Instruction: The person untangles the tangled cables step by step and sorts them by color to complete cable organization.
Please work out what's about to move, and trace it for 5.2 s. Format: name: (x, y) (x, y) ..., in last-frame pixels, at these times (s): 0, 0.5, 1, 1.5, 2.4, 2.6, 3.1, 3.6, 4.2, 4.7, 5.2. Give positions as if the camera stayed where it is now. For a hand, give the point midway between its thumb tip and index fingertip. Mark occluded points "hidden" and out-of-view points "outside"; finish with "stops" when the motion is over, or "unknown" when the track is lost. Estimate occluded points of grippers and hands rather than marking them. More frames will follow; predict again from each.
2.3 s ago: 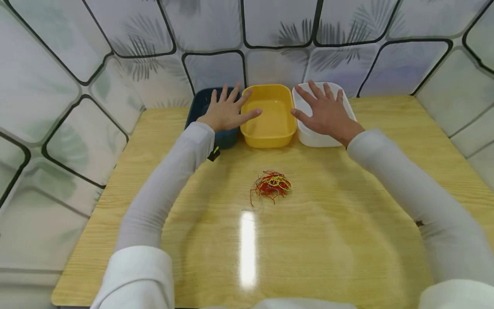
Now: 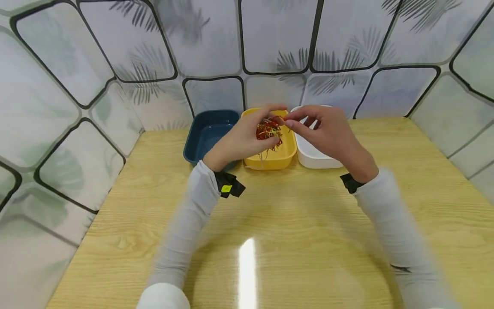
tangled bundle of colored cables: (269, 131) (262, 142) (259, 182) (258, 188) (242, 185) (233, 185) (212, 192) (167, 224) (168, 230) (191, 199) (199, 190)
red cable: (284, 119) (282, 129) (276, 169) (283, 162) (257, 160) (254, 162) (233, 177) (237, 184) (201, 130) (196, 140) (198, 144)
left hand: (284, 122) (278, 139) (277, 180) (270, 184) (258, 187) (251, 190) (225, 199) (188, 224) (178, 230) (205, 201) (212, 187)
right hand: (286, 121) (287, 129) (285, 162) (299, 159) (282, 177) (283, 178) (281, 186) (297, 170) (250, 115) (220, 143) (217, 147)

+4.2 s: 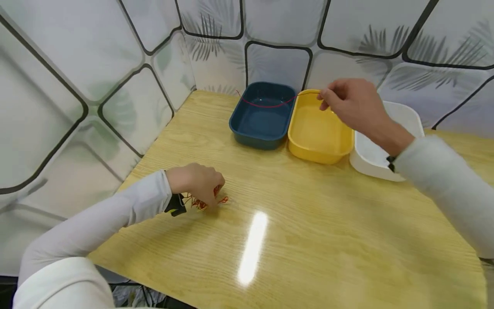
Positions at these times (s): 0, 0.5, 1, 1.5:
tangled bundle of colored cables: (205, 198) (234, 175) (244, 169) (262, 172)
red cable: (274, 106) (258, 115) (260, 120) (260, 120)
thin gray cable: hidden hidden (275, 155) (288, 175)
left hand: (215, 202) (249, 182) (260, 169) (276, 178)
right hand: (319, 99) (272, 123) (269, 126) (290, 165)

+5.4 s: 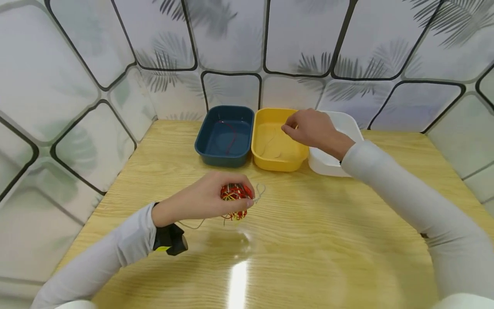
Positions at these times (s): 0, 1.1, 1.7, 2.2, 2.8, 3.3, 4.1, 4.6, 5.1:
tangled bundle of colored cables: (235, 199) (255, 196) (261, 198) (264, 200) (249, 195) (239, 196) (223, 201) (215, 197) (185, 187)
thin gray cable: hidden hidden (283, 208) (288, 203) (288, 199) (285, 188) (289, 183) (295, 176) (306, 147)
left hand: (253, 202) (271, 199) (278, 201) (280, 207) (268, 199) (256, 198) (240, 203) (232, 196) (207, 183)
right hand: (283, 130) (289, 183) (290, 198) (296, 199) (313, 192) (324, 184) (342, 176) (365, 166) unknown

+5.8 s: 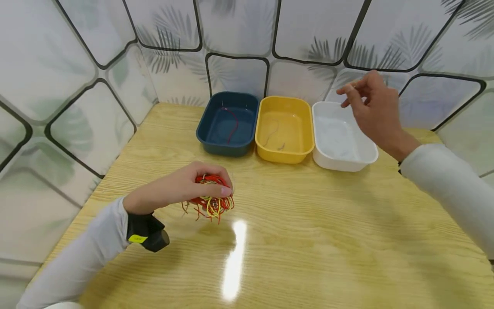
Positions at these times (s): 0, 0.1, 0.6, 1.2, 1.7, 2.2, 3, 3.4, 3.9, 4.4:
tangled bundle of colored cables: (211, 196) (215, 199) (218, 206) (219, 211) (227, 209) (241, 203) (262, 215) (268, 216) (249, 198) (241, 184)
thin gray cable: (336, 107) (318, 108) (286, 134) (288, 135) (304, 139) stops
thin gray cable: hidden hidden hidden hidden hidden hidden (289, 219) (293, 221) (302, 200) (307, 195)
left hand: (230, 193) (234, 197) (236, 205) (239, 209) (247, 207) (259, 203) (279, 222) (285, 219) (269, 193) (259, 171)
right hand: (346, 90) (329, 94) (293, 132) (288, 145) (289, 131) (275, 171) (289, 210) (292, 221) (322, 201) (348, 199)

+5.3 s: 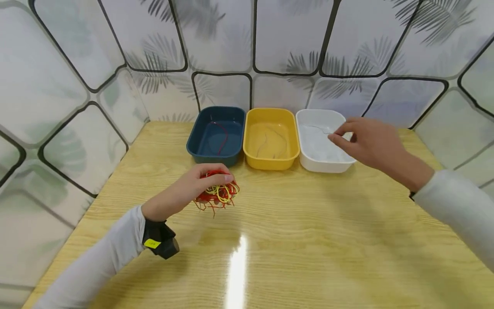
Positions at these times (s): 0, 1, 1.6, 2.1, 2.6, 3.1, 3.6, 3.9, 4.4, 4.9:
tangled bundle of colored cables: (215, 191) (221, 201) (240, 192) (251, 193) (260, 205) (256, 206) (243, 205) (235, 217) (247, 206) (253, 205)
thin gray cable: (315, 130) (279, 140) stops
red cable: hidden hidden hidden hidden (284, 182) (287, 197) (299, 195) (318, 190) (293, 188) (279, 195)
left hand: (233, 179) (238, 194) (253, 190) (267, 192) (277, 205) (274, 212) (260, 213) (253, 220) (274, 195) (277, 199)
right hand: (329, 140) (284, 143) (259, 157) (264, 193) (284, 186) (293, 184) (318, 174) (331, 164) (299, 187) (286, 204)

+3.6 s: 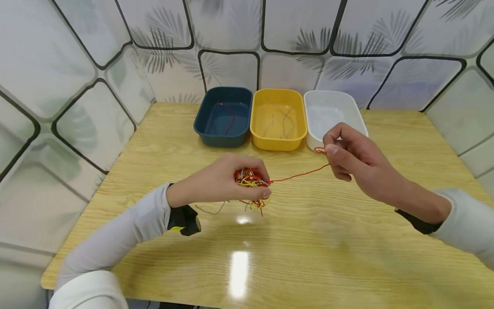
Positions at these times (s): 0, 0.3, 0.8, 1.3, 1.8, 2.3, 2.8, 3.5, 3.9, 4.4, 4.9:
tangled bundle of colored cables: (251, 184) (242, 195) (254, 184) (261, 183) (258, 193) (260, 193) (228, 183) (216, 183) (210, 187) (214, 187) (234, 185)
red cable: (307, 173) (327, 169) (302, 167) (288, 175) (291, 183) (286, 181) (292, 163) (247, 87) (230, 102) (225, 112) (239, 116)
left hand: (268, 192) (260, 199) (282, 174) (284, 178) (274, 197) (279, 194) (248, 184) (238, 177) (233, 186) (236, 186) (255, 182)
right hand: (327, 153) (341, 143) (307, 166) (294, 183) (304, 180) (298, 181) (333, 158) (272, 92) (240, 108) (234, 118) (253, 137)

